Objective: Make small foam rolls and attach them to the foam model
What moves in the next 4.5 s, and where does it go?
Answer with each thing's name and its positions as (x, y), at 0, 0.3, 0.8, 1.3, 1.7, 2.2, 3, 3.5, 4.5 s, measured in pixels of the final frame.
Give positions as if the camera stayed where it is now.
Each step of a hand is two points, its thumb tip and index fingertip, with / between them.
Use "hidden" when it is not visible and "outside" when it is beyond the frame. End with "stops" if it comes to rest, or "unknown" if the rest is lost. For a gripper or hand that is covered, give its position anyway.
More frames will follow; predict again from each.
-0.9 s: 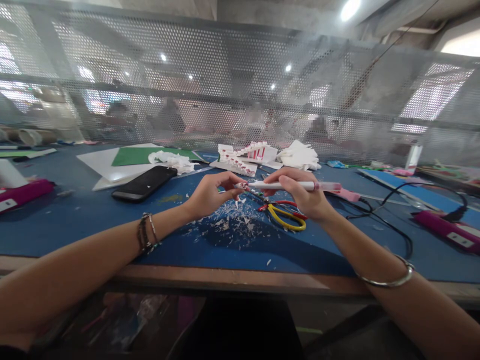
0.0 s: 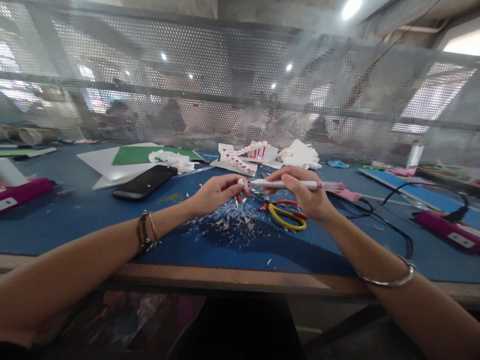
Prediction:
left hand: (243, 187)/(248, 192) (243, 187)/(247, 193) (244, 188)/(248, 193) (244, 192)/(249, 194) (244, 193)/(249, 196) (243, 193)/(247, 198) (245, 195)/(249, 198) (243, 194)/(250, 194) (246, 197)/(246, 194)

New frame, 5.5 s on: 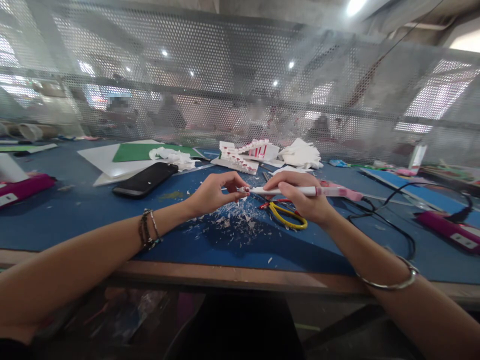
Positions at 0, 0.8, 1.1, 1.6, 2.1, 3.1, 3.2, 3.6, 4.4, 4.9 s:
left hand: (246, 195)/(245, 192) (247, 195)/(246, 192) (247, 195)/(245, 192) (249, 195)/(246, 192) (246, 193)/(251, 193) (248, 193)/(252, 187) (248, 192)/(252, 187) (248, 189)/(247, 196) (249, 192)/(245, 204) (248, 193)/(246, 203)

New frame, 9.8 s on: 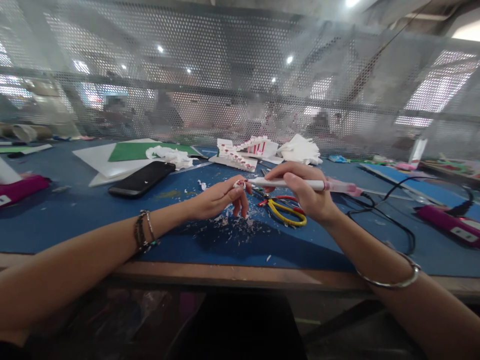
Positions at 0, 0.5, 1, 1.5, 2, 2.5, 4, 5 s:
white marker with pink cap: (298, 184) (295, 184) (296, 185) (294, 179) (291, 179) (293, 179) (284, 188) (286, 187)
small white foam roll: (241, 184) (240, 185) (241, 185) (240, 199) (240, 210) (238, 201) (241, 194) (242, 191)
left hand: (246, 189)/(248, 197) (247, 188)/(243, 199) (247, 190)/(242, 207) (244, 203)/(237, 210) (240, 216)/(241, 211) (240, 207)/(243, 205) (244, 201)/(241, 197) (245, 196)/(245, 192)
right hand: (281, 176)/(267, 184) (279, 177)/(266, 185) (280, 176)/(267, 185) (274, 173)/(264, 173) (273, 172)/(263, 175) (276, 170)/(266, 176) (265, 182)/(257, 193) (268, 181)/(258, 192)

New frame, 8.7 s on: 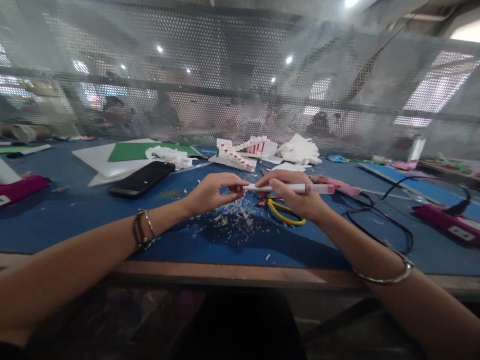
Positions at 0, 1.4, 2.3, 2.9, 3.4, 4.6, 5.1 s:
white marker with pink cap: (285, 188) (288, 184) (287, 166) (250, 164) stops
small white foam roll: (243, 189) (241, 186) (232, 180) (219, 193) (216, 183) (201, 140) (202, 156)
white foam staircase model with red rolls: (233, 157) (233, 157) (233, 157) (233, 157) (229, 152) (216, 189) (216, 189)
left hand: (244, 195)/(250, 190) (242, 192)/(243, 183) (235, 181)/(232, 178) (218, 194)/(218, 195) (215, 183)/(217, 184) (202, 141)/(203, 142) (206, 154)/(205, 160)
right hand: (268, 182)/(257, 191) (273, 176)/(263, 187) (271, 165)/(268, 170) (252, 162)/(252, 161) (233, 166)/(231, 154) (330, 183)/(338, 186) unknown

